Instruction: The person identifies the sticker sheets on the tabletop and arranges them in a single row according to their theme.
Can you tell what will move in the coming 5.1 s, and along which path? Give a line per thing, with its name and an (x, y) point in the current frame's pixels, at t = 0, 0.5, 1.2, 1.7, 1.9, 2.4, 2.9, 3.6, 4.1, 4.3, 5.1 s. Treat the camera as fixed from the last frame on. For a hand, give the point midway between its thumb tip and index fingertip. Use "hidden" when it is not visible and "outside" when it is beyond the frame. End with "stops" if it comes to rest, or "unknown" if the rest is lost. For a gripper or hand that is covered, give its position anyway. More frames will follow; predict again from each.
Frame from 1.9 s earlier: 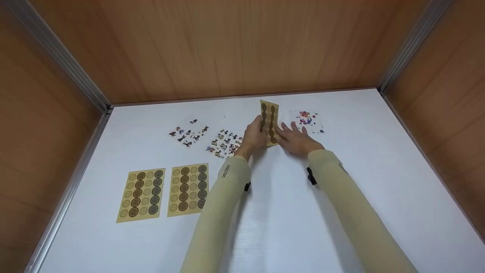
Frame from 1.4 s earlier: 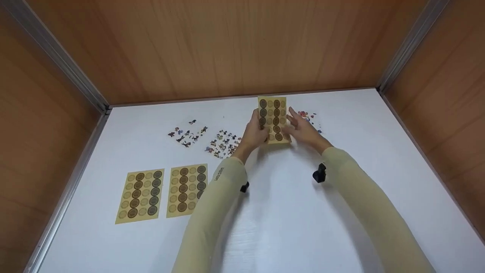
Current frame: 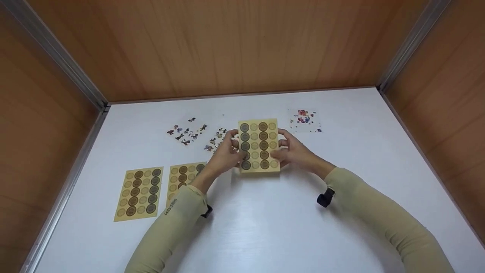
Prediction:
brown sheet of round stickers: (259, 146) (249, 166) (239, 180) (235, 182) stops
left hand: (240, 143) (229, 160) (221, 170) (217, 172) (217, 173) (223, 178) (223, 181) (223, 180) (217, 147) (219, 142) (221, 141)
right hand: (267, 142) (261, 149) (247, 169) (242, 173) (242, 174) (241, 175) (239, 175) (240, 173) (239, 151) (239, 144) (234, 139)

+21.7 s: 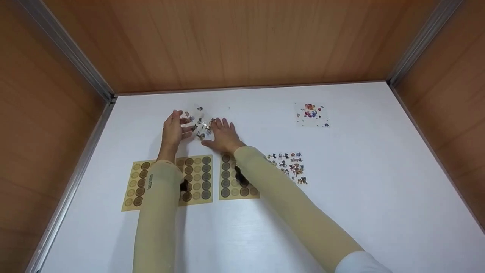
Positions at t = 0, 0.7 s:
left hand: (176, 111) (188, 107)
right hand: (204, 131) (215, 116)

